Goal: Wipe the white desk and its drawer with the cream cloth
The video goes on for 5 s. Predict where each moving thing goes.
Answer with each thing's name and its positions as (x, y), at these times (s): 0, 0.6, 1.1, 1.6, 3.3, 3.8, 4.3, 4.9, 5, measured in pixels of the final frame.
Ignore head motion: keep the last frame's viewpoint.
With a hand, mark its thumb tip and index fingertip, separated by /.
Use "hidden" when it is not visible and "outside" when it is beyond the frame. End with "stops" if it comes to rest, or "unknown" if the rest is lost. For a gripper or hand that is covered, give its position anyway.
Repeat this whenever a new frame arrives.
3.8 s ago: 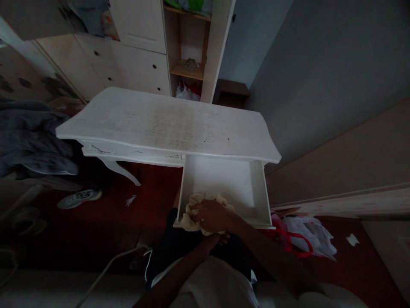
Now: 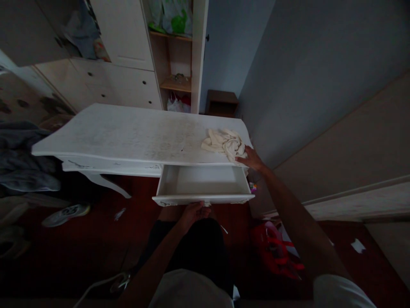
cream cloth: (225, 145) (225, 145) (225, 145) (233, 144) (215, 179) (207, 179) (200, 178) (170, 176) (174, 173)
white desk drawer: (203, 186) (202, 173) stops
left hand: (204, 202)/(208, 206) (202, 177)/(203, 181) (202, 168)/(203, 171) (174, 152)/(176, 158) (146, 140)/(149, 140) stops
right hand: (235, 158)/(237, 147) (237, 155)/(239, 151) (238, 156)/(239, 149) (244, 154)/(246, 151) (219, 184)/(222, 175) unknown

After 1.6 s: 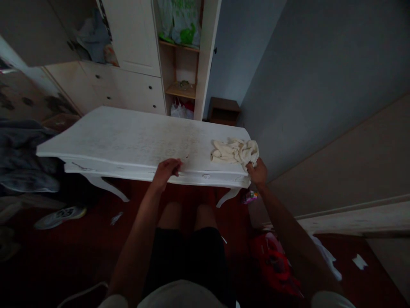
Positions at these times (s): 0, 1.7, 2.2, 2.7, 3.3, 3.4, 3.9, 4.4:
cream cloth: (237, 152) (218, 188) (209, 187) (202, 186) (172, 182) (176, 180) (168, 184) (173, 183)
left hand: (180, 159)/(181, 165) (152, 145)/(155, 145) stops
right hand: (248, 163)/(250, 160) (223, 193)/(226, 183) unknown

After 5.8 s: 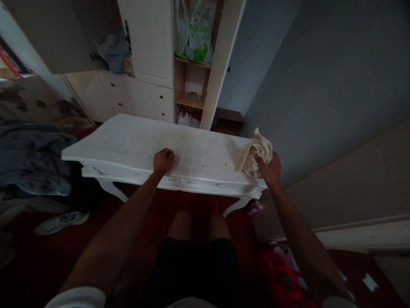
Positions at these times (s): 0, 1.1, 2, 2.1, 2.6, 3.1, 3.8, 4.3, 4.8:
cream cloth: (254, 155) (235, 161) stops
white desk drawer: (222, 187) (222, 187) (222, 187) (222, 187) (222, 187) (222, 187) (223, 189) (223, 207) (221, 216)
right hand: (255, 157)/(260, 150) (273, 165)/(269, 165) (268, 167)/(275, 159) (268, 167)/(274, 159) (271, 173)/(273, 172) (225, 186)/(220, 189) (223, 196)/(221, 200) (224, 232)/(221, 238) (222, 249)/(215, 257)

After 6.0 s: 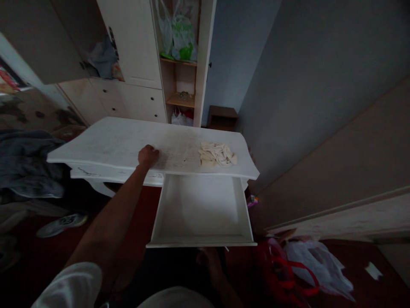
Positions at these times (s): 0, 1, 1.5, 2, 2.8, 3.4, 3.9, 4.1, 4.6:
cream cloth: (217, 155) (217, 164) (194, 189) (208, 187) (226, 184) (231, 199) (234, 218) (233, 218) (211, 219)
left hand: (158, 151)/(156, 150) (219, 172)/(217, 157) (194, 198)/(194, 185) unknown

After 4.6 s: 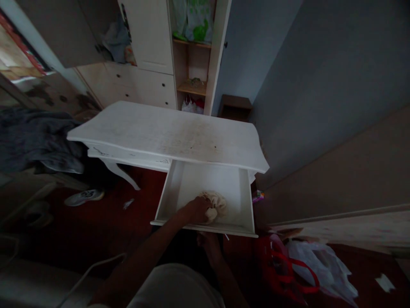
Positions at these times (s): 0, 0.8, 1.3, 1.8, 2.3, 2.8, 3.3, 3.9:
cream cloth: (213, 206) (188, 173) (193, 175) (175, 170) (185, 204) (200, 217) (240, 209) (232, 180)
left hand: (206, 219)/(212, 213) (185, 180)/(193, 173) (189, 179)/(189, 173) (174, 176)/(176, 165) (177, 218)/(184, 204) (196, 234)/(212, 224) (244, 219)/(256, 214) (235, 186)/(245, 175)

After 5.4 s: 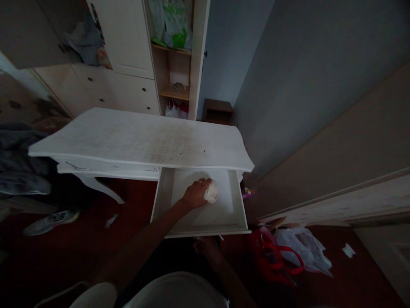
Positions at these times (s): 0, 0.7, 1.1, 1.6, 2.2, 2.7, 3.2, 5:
cream cloth: (209, 191) (200, 147) (192, 148) stops
white desk drawer: (200, 203) (200, 203) (200, 203) (199, 201) (199, 192) (200, 180) hidden (202, 177)
left hand: (205, 198)/(211, 181) (201, 156)/(194, 134) (159, 142)/(158, 136) (160, 154)/(163, 152) (159, 155)/(163, 152) (159, 155)/(163, 152) (159, 154)/(163, 152) (157, 150)/(160, 149)
right hand: (199, 234)/(194, 238) (198, 235)/(195, 238) (199, 234)/(195, 239) (200, 233)/(196, 238) (202, 213)/(200, 217) (202, 186)/(198, 190) unknown

